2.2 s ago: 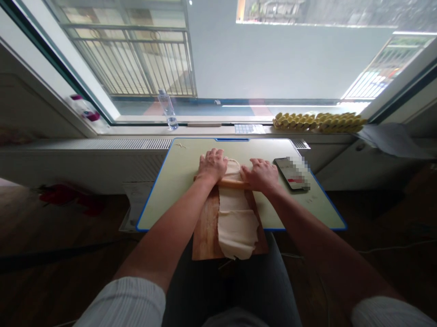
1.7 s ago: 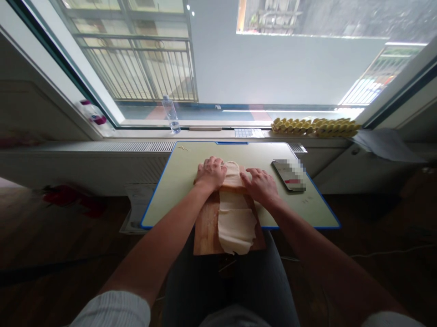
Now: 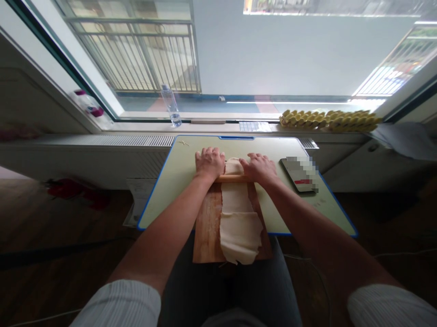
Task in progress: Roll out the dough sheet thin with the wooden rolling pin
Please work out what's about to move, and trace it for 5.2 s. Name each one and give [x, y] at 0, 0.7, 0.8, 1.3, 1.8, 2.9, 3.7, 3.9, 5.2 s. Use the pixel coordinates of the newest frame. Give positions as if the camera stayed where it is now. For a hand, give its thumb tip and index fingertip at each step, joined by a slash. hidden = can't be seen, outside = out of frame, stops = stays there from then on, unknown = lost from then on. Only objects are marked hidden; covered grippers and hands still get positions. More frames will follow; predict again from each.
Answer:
wooden rolling pin: [233, 178] [235, 192] [235, 191] [234, 184] [233, 180] [235, 186] [236, 192] [235, 187] [232, 181]
left hand: [223, 153]/[220, 155] [225, 179]/[221, 172] [225, 177]/[220, 170] [226, 169]/[221, 164] [223, 162]/[219, 160] [224, 171]/[220, 163] [227, 182]/[221, 171] [226, 173]/[222, 165] [223, 165]/[220, 160]
right hand: [241, 159]/[248, 156] [247, 181]/[250, 171] [247, 179]/[249, 169] [245, 171]/[247, 165] [242, 164]/[247, 156] [245, 172]/[252, 162] [246, 183]/[254, 174] [245, 175]/[249, 169] [242, 167]/[250, 157]

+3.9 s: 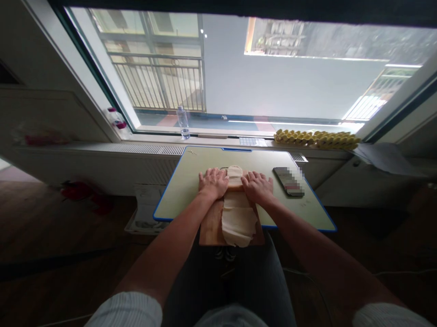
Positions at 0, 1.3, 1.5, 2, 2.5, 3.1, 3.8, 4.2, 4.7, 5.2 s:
wooden rolling pin: [235, 189] [233, 185] [233, 189] [234, 197] [233, 193] [231, 189] [232, 186] [231, 185] [231, 181] [232, 181]
left hand: [228, 177]/[225, 171] [225, 170]/[223, 167] [227, 177]/[222, 170] [223, 194]/[221, 184] [222, 183]/[220, 174] [222, 176]/[220, 170] unknown
right hand: [243, 178]/[247, 175] [241, 173]/[248, 165] [243, 179]/[248, 170] [247, 195]/[247, 187] [242, 182]/[245, 174] [240, 177]/[242, 171] [240, 175]/[242, 168] [237, 170]/[242, 165] [238, 162]/[244, 161] [238, 162]/[245, 160]

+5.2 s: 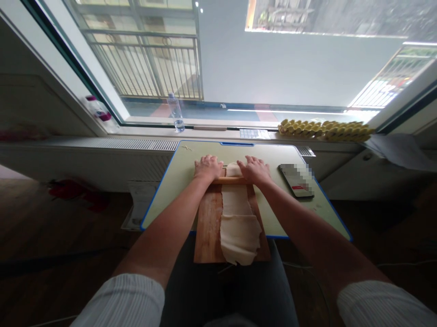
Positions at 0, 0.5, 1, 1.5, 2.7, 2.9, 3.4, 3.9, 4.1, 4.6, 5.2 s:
wooden rolling pin: [231, 181] [233, 192] [234, 202] [233, 194] [232, 184] [232, 183] [232, 186] [232, 199] [233, 207] [233, 192] [232, 183]
left hand: [222, 162]/[218, 161] [222, 180]/[217, 170] [224, 201]/[217, 188] [221, 181]/[219, 170] [223, 167]/[219, 163] [222, 166]/[219, 163] [225, 171]/[219, 163] [224, 191]/[218, 179] [222, 202]/[216, 187] [223, 178]/[217, 169] [225, 164]/[218, 159]
right hand: [239, 160]/[246, 157] [246, 182]/[248, 173] [247, 196]/[249, 188] [243, 181]/[246, 169] [242, 164]/[247, 161] [243, 162]/[247, 160] [241, 167]/[250, 162] [243, 189]/[249, 182] [244, 200]/[251, 190] [240, 180]/[247, 172] [240, 163]/[248, 160]

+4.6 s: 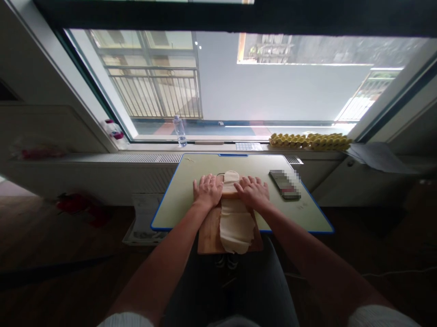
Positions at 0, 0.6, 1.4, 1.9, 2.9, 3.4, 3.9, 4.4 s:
wooden rolling pin: [230, 195] [230, 189] [230, 195] [231, 206] [229, 188] [230, 187] [230, 191] [231, 199]
left hand: [221, 183]/[216, 176] [223, 171]/[217, 168] [220, 184]/[218, 177] [222, 203]/[215, 190] [221, 172]/[218, 167] [222, 171]/[218, 167] [222, 176]/[219, 171] [223, 190]/[219, 182]
right hand: [235, 184]/[242, 177] [236, 170]/[243, 168] [241, 184]/[247, 174] [242, 201]/[248, 192] [238, 169]/[243, 168] [241, 168]/[242, 168] [241, 174]/[245, 169] [240, 190]/[246, 181]

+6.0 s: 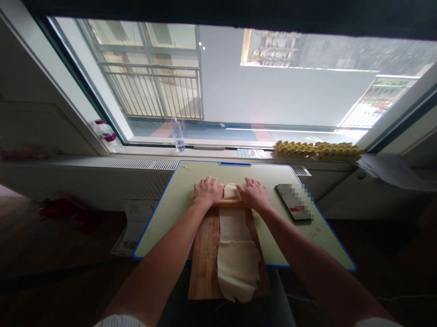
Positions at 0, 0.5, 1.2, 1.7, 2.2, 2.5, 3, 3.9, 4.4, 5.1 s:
wooden rolling pin: [230, 203] [230, 212] [231, 219] [231, 208] [230, 202] [231, 204] [231, 211] [230, 206] [229, 200] [230, 204]
left hand: [222, 184]/[218, 180] [223, 200]/[218, 190] [223, 208]/[217, 197] [224, 192]/[218, 185] [224, 183]/[219, 181] [224, 184]/[219, 181] [224, 197]/[219, 189] [223, 190]/[218, 184] [221, 180]/[217, 178] [221, 186]/[218, 180]
right hand: [238, 184]/[246, 179] [239, 201]/[248, 190] [240, 210]/[248, 200] [236, 192]/[244, 186] [237, 184]/[242, 179] [237, 184]/[243, 180] [240, 197]/[246, 188] [237, 189]/[245, 182] [235, 178]/[245, 176] [239, 185]/[246, 180]

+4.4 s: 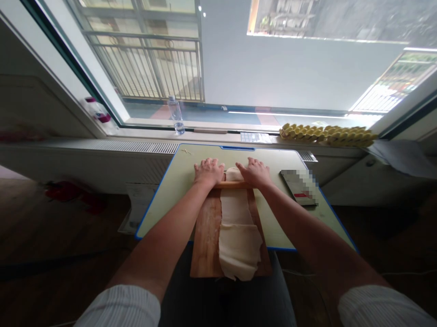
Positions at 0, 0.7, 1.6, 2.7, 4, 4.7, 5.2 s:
wooden rolling pin: [231, 184] [232, 188] [234, 213] [230, 208] [230, 198] [229, 205] [229, 198]
left hand: [223, 164]/[219, 163] [223, 171]/[220, 164] [223, 213]/[219, 196] [230, 189]/[226, 177] [226, 171]/[225, 167] [226, 182]/[225, 179] [227, 183]/[226, 177]
right hand: [238, 162]/[248, 160] [241, 169]/[250, 165] [246, 208]/[251, 195] [245, 189]/[247, 176] [243, 172]/[247, 168] [241, 189]/[247, 178] [241, 181]/[244, 174]

